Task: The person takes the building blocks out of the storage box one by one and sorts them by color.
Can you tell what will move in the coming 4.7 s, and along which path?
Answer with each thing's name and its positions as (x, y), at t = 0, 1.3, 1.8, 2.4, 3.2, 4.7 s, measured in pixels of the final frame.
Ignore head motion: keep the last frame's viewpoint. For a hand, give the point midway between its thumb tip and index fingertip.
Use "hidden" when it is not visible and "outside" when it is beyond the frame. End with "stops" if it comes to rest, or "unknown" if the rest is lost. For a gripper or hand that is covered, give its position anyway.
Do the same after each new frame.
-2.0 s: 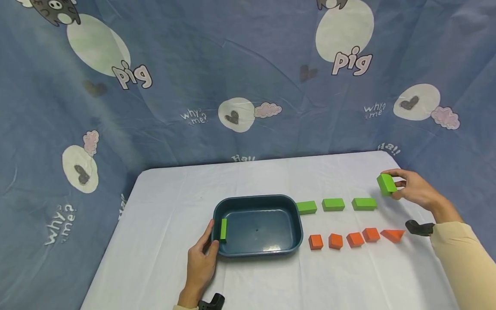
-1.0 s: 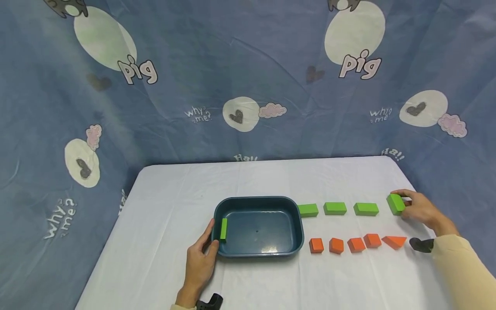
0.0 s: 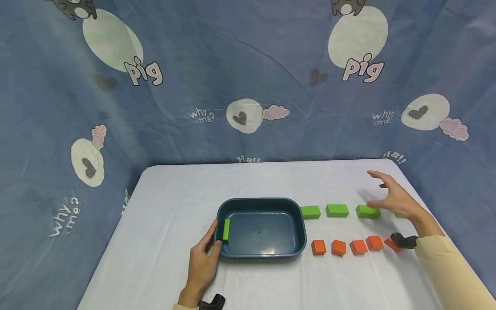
right hand: (358, 187) (291, 176) (271, 174) (258, 170) (235, 181) (217, 227)

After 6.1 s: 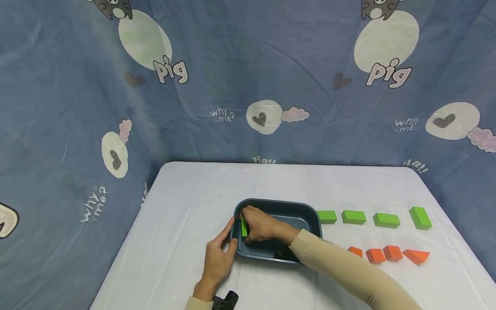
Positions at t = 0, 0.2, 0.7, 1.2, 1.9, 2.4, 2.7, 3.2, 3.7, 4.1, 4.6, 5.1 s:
slim green rectangular block: (244, 226) (245, 226) (249, 222) (261, 207) (295, 192) (333, 183) (357, 181) (386, 184) (404, 193) (407, 202) (404, 210) (401, 212)
right hand: (236, 231) (237, 229) (241, 224) (252, 210) (284, 193) (321, 187) (345, 184) (373, 186) (391, 196) (394, 204) (390, 211) (389, 214)

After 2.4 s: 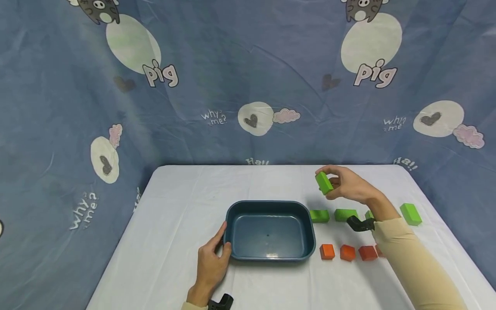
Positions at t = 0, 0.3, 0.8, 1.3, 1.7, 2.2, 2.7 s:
slim green rectangular block: (324, 183) (347, 180) (376, 182) (394, 191) (397, 199) (394, 207) (392, 209)
right hand: (313, 186) (336, 183) (363, 184) (381, 194) (385, 201) (381, 209) (380, 212)

